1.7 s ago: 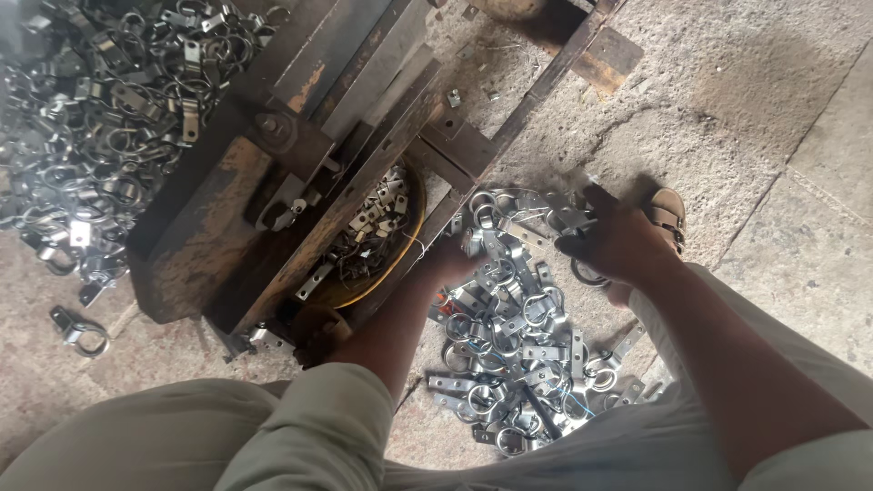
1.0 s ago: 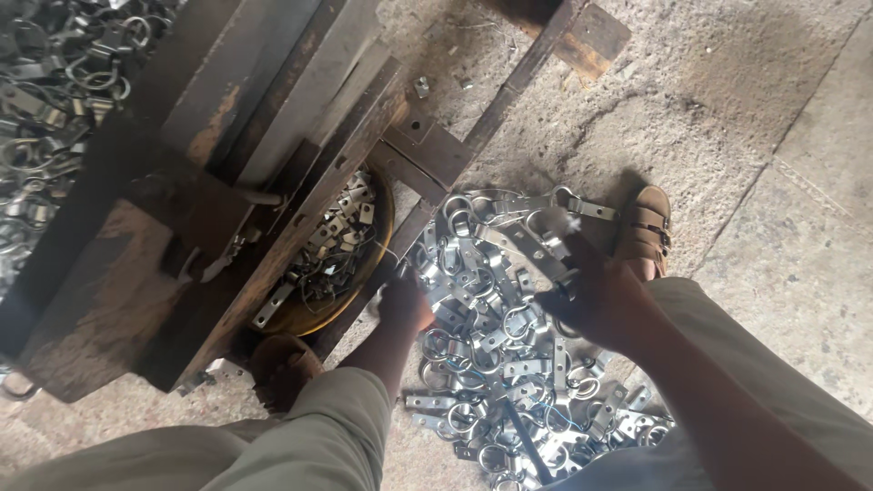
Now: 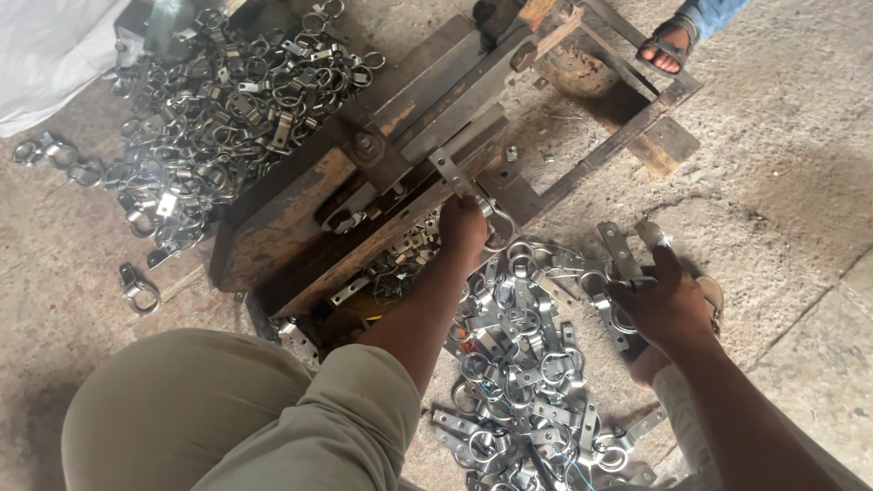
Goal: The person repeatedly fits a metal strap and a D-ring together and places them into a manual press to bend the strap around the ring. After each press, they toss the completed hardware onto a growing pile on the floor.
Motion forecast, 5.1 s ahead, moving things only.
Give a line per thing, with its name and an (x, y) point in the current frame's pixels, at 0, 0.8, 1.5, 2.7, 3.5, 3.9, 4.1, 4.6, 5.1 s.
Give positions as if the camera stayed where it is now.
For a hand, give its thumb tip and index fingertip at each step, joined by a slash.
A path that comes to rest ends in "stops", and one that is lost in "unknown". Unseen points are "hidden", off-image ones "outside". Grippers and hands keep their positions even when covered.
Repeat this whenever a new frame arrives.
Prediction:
metal strap with ring: (626, 273) (610, 270) (622, 274) (619, 275) (627, 274) (630, 274) (630, 271) (613, 242) (491, 211)
left hand: (471, 192)/(481, 203) (464, 201)/(475, 211) (475, 198)/(478, 212) (469, 186)/(463, 195) (460, 188)/(460, 196) (461, 192)/(449, 197) (477, 192)/(463, 201) (570, 182)/(551, 192) (491, 203)/(497, 214)
right hand: (607, 287)/(648, 249) (592, 294)/(629, 236) (600, 289)/(629, 237) (613, 318)/(602, 303) (608, 306)/(614, 276) (609, 299)/(628, 258) (611, 291)/(646, 245) (590, 269)/(643, 224) (572, 286)/(593, 273)

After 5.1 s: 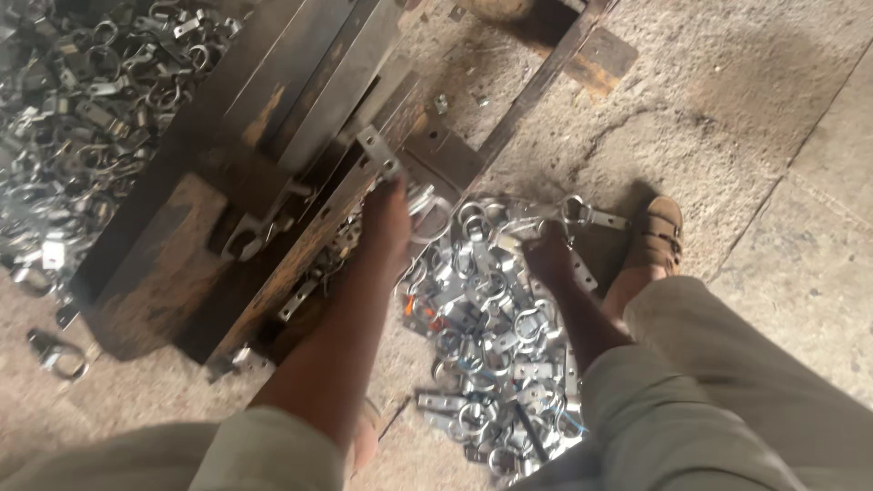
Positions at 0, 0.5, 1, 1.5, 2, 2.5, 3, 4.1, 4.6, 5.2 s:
metal strap with ring: (402, 184) (395, 182) (381, 192) (387, 189) (393, 168) (384, 168) (377, 178) hidden hidden hidden
metal strap with ring: hidden hidden (496, 228) (567, 294) (609, 323) (602, 290) (625, 219) (588, 211) (436, 190) (386, 187)
left hand: (399, 176)/(411, 185) (383, 180)/(389, 181) (360, 184)/(378, 184) (377, 182)/(394, 191) (404, 171)/(396, 164) (386, 162)/(391, 168) (372, 169)/(379, 172) (230, 82)/(210, 67) (461, 194)/(457, 198) (387, 181)/(396, 189)
right hand: (521, 235)/(540, 214) (489, 249)/(502, 207) (491, 248)/(503, 207) (544, 290)/(563, 261) (601, 327)/(599, 289) (606, 305)/(609, 262) (646, 230)/(650, 174) (596, 216)/(623, 167) (525, 215)/(550, 194) (511, 302)/(562, 288)

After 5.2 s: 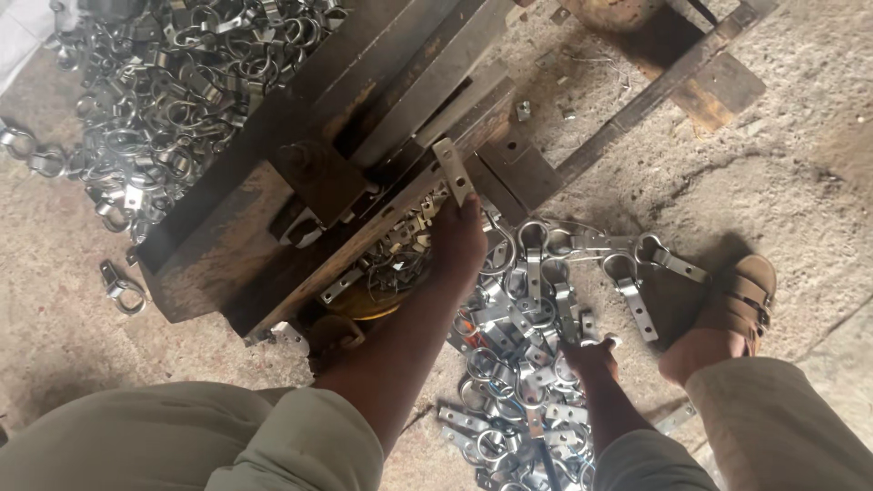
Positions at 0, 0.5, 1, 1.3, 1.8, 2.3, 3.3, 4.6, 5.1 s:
metal strap with ring: (467, 200) (455, 207) (457, 208) (465, 207) (473, 202) (478, 203) (458, 200) (460, 198) (505, 207)
metal strap with ring: (570, 325) (577, 338) (624, 365) (728, 331) (735, 353) (730, 343) (721, 337) (721, 340) (712, 333)
left hand: (470, 196)/(475, 204) (440, 195)/(452, 207) (444, 193)/(451, 200) (448, 190)/(462, 197) (466, 189)/(478, 198) (483, 205)/(483, 206) (448, 191)/(452, 191) (459, 188)/(464, 189) (517, 223)/(508, 208)
right hand: (557, 339)/(615, 338) (570, 361)/(606, 340) (601, 360)/(619, 327) (700, 326)/(732, 263) (714, 366)/(750, 288) (706, 360)/(731, 284) (701, 360)/(732, 285) (700, 363)/(728, 290) (693, 355)/(723, 285)

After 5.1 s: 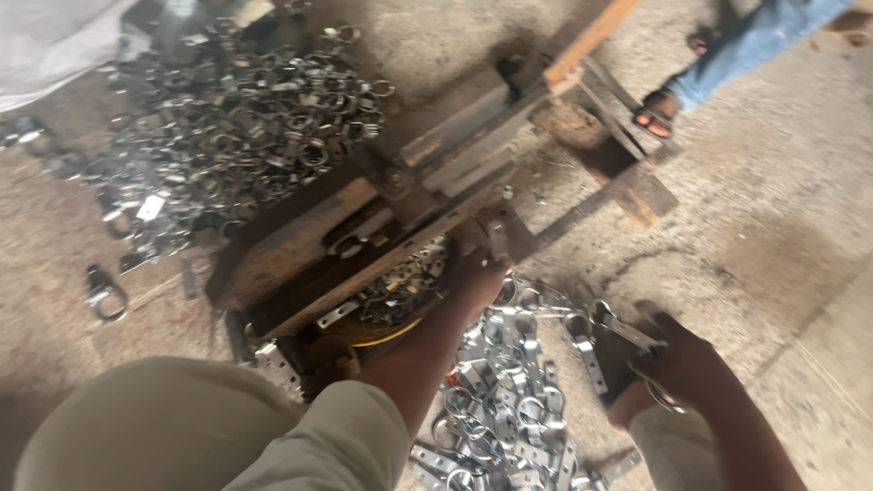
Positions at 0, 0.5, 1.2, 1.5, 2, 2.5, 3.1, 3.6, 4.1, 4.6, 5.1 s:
metal strap with ring: (644, 346) (609, 292) (466, 240) (461, 246) (456, 244) (456, 245) (476, 240) (470, 241) (479, 228) (469, 231) (463, 239)
metal strap with ring: hidden hidden hidden hidden (505, 338) (514, 344) (636, 434) (631, 413) (628, 394) (623, 394) (620, 389)
left hand: (508, 254)/(498, 245) (578, 252)/(579, 277) (462, 242)/(466, 251) (456, 241)/(463, 251) (450, 242)/(458, 248) (449, 242)/(457, 248) (489, 238)/(478, 239) (488, 242)/(471, 240) (484, 235)/(480, 237) (472, 225)/(468, 231) (461, 229)/(459, 238)
right hand: (632, 363)/(649, 313) (594, 325)/(643, 278) (525, 349)/(536, 321) (520, 351)/(531, 323) (523, 371)/(528, 340) (517, 353)/(533, 328) (609, 394)/(610, 406) (644, 397)/(633, 371) (638, 388)/(627, 372) (632, 388)/(630, 366) (627, 382)/(628, 359)

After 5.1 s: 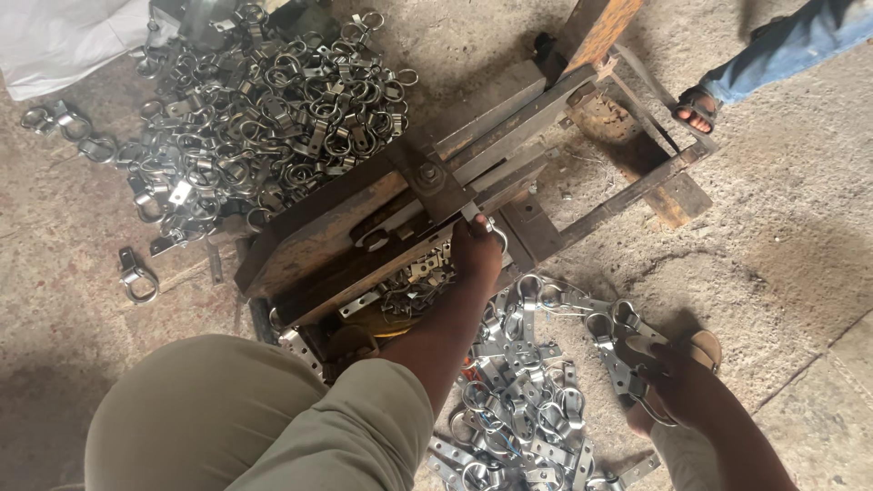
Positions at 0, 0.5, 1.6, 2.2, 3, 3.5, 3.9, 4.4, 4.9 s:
metal strap with ring: (482, 225) (484, 222) (511, 244) hidden hidden hidden hidden hidden hidden
metal strap with ring: (636, 382) (633, 379) (640, 380) (594, 271) (478, 239) (474, 241) (478, 236) (478, 243) (510, 224)
metal strap with ring: hidden hidden hidden hidden hidden hidden (551, 423) (578, 404) (679, 324)
left hand: (480, 215)/(477, 224) (481, 214)/(478, 219) (528, 255)/(514, 244) (586, 251)/(581, 265) (487, 232)/(486, 233) (476, 233)/(481, 239) (476, 231)/(481, 236) (494, 240)/(483, 236) (525, 234)/(511, 229)
right hand: (644, 374)/(646, 352) (643, 375)/(639, 360) (653, 372)/(649, 346) (619, 302)/(622, 286) (493, 340)/(514, 319) (508, 339)/(534, 317) (549, 402)/(552, 408) (579, 376)/(577, 355) (683, 318)/(701, 275)

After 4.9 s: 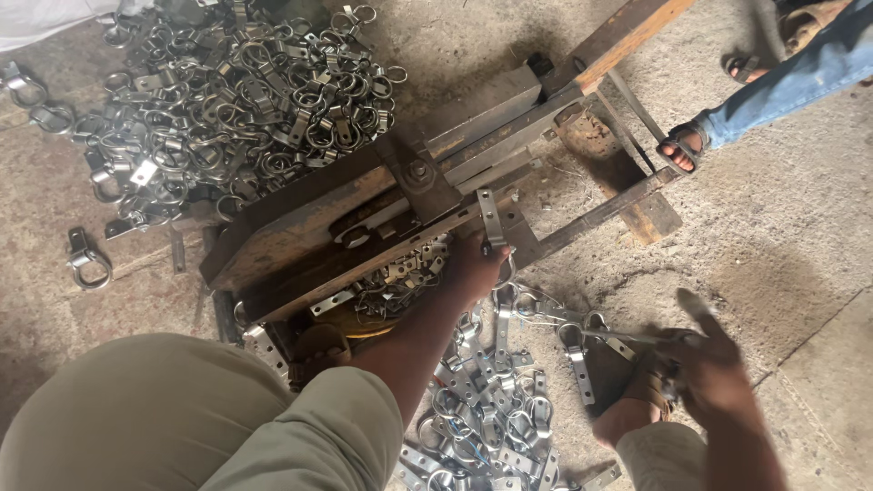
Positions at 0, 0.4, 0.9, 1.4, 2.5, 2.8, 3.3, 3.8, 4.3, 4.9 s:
metal strap with ring: (495, 235) (471, 231) (469, 232) (467, 230) hidden hidden hidden hidden hidden hidden
metal strap with ring: (655, 348) (664, 371) (651, 368) (648, 367) (575, 293) (525, 264) (481, 231) (464, 234) (464, 238) (471, 234)
left hand: (511, 246)/(496, 239) (480, 226)/(466, 217) (477, 229)/(463, 223) (471, 232)/(464, 228) (591, 317)/(581, 311) (521, 260)/(525, 265) (477, 228)/(480, 240) (460, 224)/(462, 233) (457, 225)/(461, 235) (491, 239)/(480, 235)
right hand: (660, 342)/(678, 300) (664, 377)/(693, 318) (640, 369)/(662, 314) (632, 366)/(654, 313) (571, 323)/(597, 298) (557, 337)/(620, 284) (562, 334)/(585, 294) (559, 339)/(575, 295) (557, 343)/(574, 305) (556, 344)/(573, 307)

